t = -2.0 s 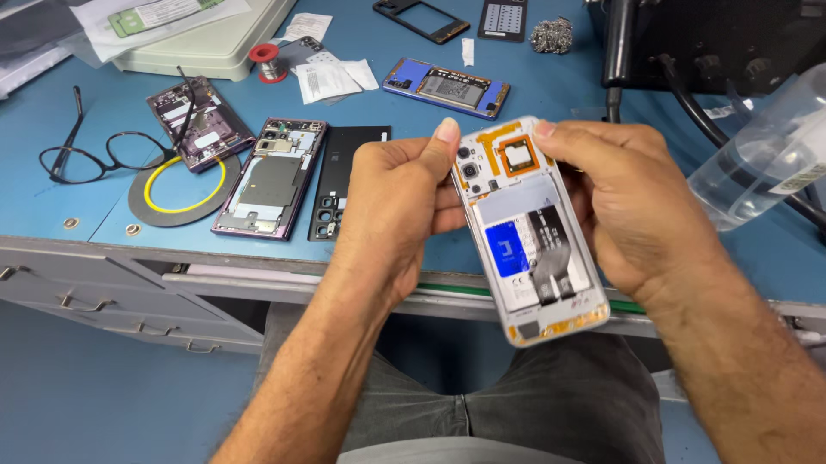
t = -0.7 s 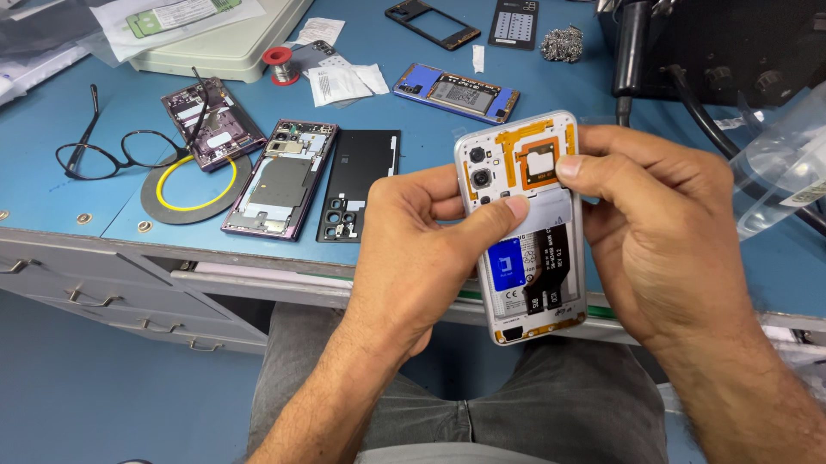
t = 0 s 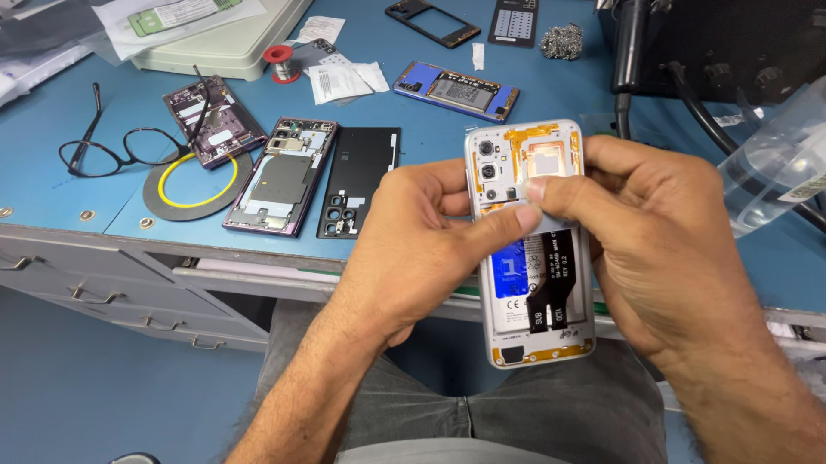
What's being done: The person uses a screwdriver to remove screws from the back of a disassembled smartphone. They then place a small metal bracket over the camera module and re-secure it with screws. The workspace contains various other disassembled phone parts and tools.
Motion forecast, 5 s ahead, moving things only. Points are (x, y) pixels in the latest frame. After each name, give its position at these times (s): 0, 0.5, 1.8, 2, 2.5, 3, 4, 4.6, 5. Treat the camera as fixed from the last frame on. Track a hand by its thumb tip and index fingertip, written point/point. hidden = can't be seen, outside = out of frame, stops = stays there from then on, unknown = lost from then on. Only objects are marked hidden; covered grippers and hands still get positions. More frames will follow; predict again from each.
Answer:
white smartphone with exposed back: (530, 244) (524, 250) (514, 229) (525, 228) stops
yellow screwdriver with green cap: hidden hidden (680, 115) (681, 102) (694, 103) (695, 86) (716, 89) (729, 86) (726, 88)
left hand: (526, 216)/(531, 188) (533, 241)/(533, 201) (524, 245)/(530, 250) (522, 241)/(529, 274) (445, 158)/(466, 134) (470, 149)/(479, 148) (631, 151)/(645, 157) (609, 163)/(634, 167) (615, 168)/(632, 173)
right hand: (542, 188)/(526, 166) (533, 202)/(520, 177) (665, 109)/(667, 108) (700, 92)/(688, 101) (708, 87)/(705, 91) (709, 69)/(689, 76) (719, 76)/(744, 34) (744, 66)/(757, 38) (731, 77)/(708, 82)

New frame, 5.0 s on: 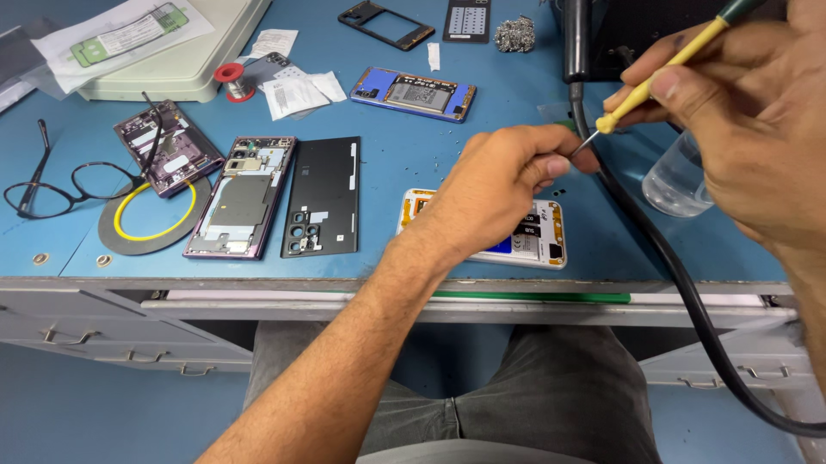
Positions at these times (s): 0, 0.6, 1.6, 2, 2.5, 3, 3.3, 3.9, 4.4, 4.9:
yellow screwdriver with green cap: (658, 76) (602, 126) (592, 151) (613, 125) (651, 82) (640, 84) (640, 83) (595, 133) (582, 144) (571, 149)
left hand: (566, 162)/(584, 165) (528, 194)/(566, 185) (430, 122)/(428, 119) (516, 135)/(522, 126) (561, 168)/(575, 168) (530, 180)/(570, 170) (538, 172)/(575, 166) (522, 204)/(564, 189) (523, 199)/(556, 189) (442, 123)/(433, 107)
right hand: (661, 65)/(641, 71) (606, 126)/(614, 68) (583, 127)/(588, 66) (629, 96)/(631, 35) (671, 45)/outside (665, 51)/outside (665, 51)/(650, 21) (600, 111)/(591, 67) (582, 133)/(579, 85) (569, 143)/(557, 75)

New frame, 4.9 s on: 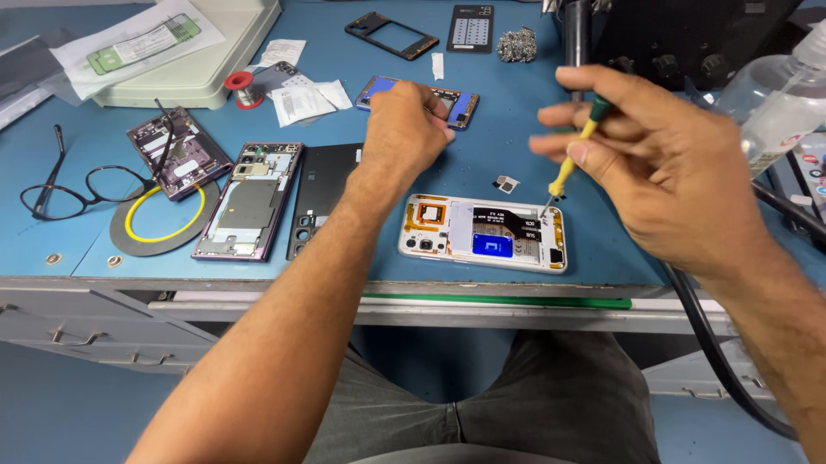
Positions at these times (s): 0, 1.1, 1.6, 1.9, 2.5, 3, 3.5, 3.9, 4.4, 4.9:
yellow screwdriver with green cap: (576, 152) (664, 76) (657, 84) (654, 101) (610, 163) (608, 170) (606, 172) (606, 164) (669, 103) (682, 94)
tiny screw: hidden (564, 157) (565, 164) (582, 180) hidden hidden hidden hidden hidden hidden
left hand: (450, 129)/(442, 114) (559, 148)/(583, 140) (560, 165)/(579, 160) (579, 182)/(595, 176) (554, 212)/(575, 201) (463, 134)/(466, 120) (451, 142)/(446, 133) (488, 146)/(505, 124) (547, 171)/(567, 165) (561, 173)/(588, 165)
right hand: (574, 147)/(563, 82) (676, 49)/(673, 15) (677, 67)/outside (659, 75)/(672, 19) (616, 158)/(616, 104) (592, 153)/(606, 101) (595, 144)/(602, 98) (620, 156)/(607, 98) (668, 87)/(666, 32) (691, 85)/outside

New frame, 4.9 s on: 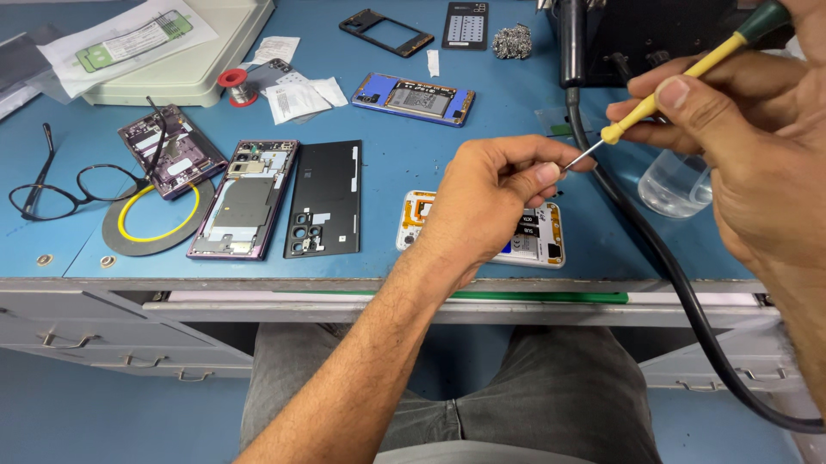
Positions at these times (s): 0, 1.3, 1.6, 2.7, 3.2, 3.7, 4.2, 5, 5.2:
yellow screwdriver with green cap: (671, 90) (604, 171) (604, 170) (599, 180) (665, 90) (649, 99) (595, 163) (575, 178) (577, 182)
left hand: (553, 170)/(579, 162) (518, 201)/(542, 176) (450, 144)/(451, 126) (528, 175)/(545, 165) (539, 176)/(557, 163) (547, 181)/(562, 171) (522, 222)/(544, 196) (491, 134)/(487, 117) (500, 131)/(492, 113)
right hand: (680, 81)/outside (606, 159)/(604, 110) (608, 162)/(603, 113) (576, 167)/(586, 105) (690, 56)/outside (664, 75)/outside (606, 144)/(591, 98) (564, 179)/(566, 110) (560, 174)/(553, 108)

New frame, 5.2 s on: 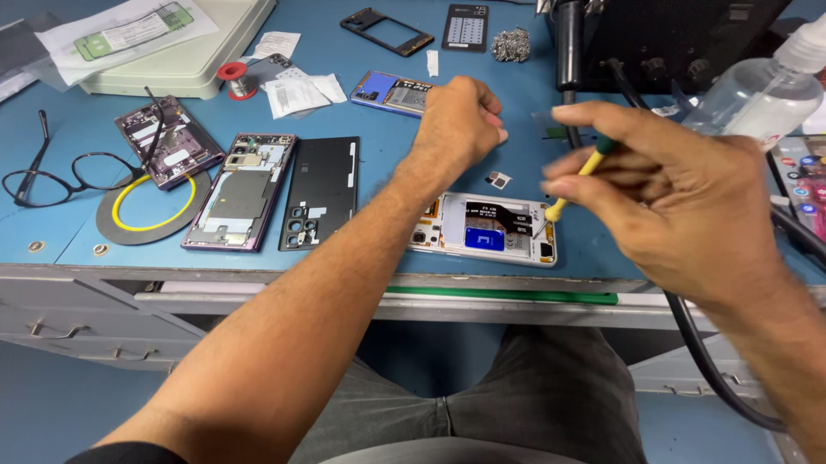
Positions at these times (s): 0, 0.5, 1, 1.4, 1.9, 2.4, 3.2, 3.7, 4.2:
yellow screwdriver with green cap: (576, 184) (579, 182) (676, 78) (653, 100) (615, 181) (606, 198) (612, 210) (603, 210) (599, 210)
tiny screw: hidden hidden (562, 154) (563, 177) hidden hidden hidden hidden hidden
left hand: (500, 134)/(493, 115) (496, 120)/(496, 118) (555, 163)/(573, 155) (567, 180)/(582, 184) (548, 238)/(579, 233) (532, 243)/(578, 232) (506, 133)/(505, 122) (503, 102)/(514, 111) (523, 184)/(537, 174)
right hand: (559, 176)/(554, 111) (570, 178)/(570, 114) (689, 48)/outside (663, 74)/outside (621, 169)/(618, 110) (610, 195)/(612, 136) (612, 201)/(608, 132) (596, 192)/(589, 120) (600, 213)/(586, 126)

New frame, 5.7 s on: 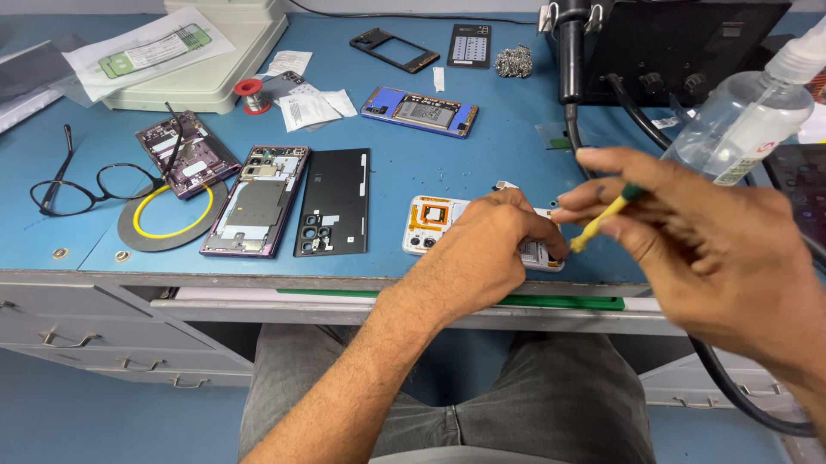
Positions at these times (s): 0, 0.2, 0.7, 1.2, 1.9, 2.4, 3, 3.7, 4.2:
yellow screwdriver with green cap: (598, 223) (595, 232) (603, 212) (597, 213) (631, 146) (624, 153) (590, 198) (584, 214) (581, 209)
left hand: (516, 257)/(566, 256) (516, 258)/(569, 259) (536, 213)/(552, 202) (533, 222)/(544, 208) (552, 226)/(575, 226) (554, 225)/(573, 225) (533, 245)/(555, 230) (474, 163)/(473, 155) (471, 168)/(480, 151)
right hand: (614, 222)/(588, 151) (595, 249)/(583, 172) (599, 202)/(591, 138) (590, 195)/(583, 133) (646, 121)/(657, 46) (638, 140)/(638, 68) (599, 198)/(583, 144) (571, 206)/(583, 146) (569, 202)/(582, 141)

